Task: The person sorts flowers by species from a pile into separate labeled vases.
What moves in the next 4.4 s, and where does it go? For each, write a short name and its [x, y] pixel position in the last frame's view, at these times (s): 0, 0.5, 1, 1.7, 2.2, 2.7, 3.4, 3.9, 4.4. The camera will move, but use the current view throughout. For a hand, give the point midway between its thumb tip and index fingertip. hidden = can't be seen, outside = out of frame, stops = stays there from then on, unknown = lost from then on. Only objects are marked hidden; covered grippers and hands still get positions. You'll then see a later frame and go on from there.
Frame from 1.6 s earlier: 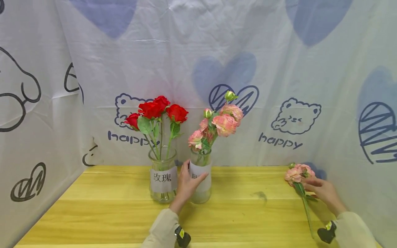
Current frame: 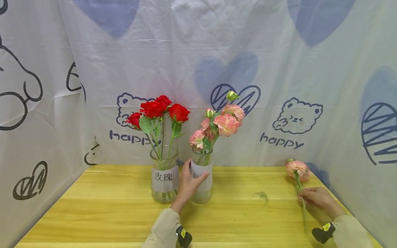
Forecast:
pink flower stem: [300, 180] [299, 174] [301, 167] [296, 159] [288, 152] [280, 141] [266, 125] [258, 117] hidden

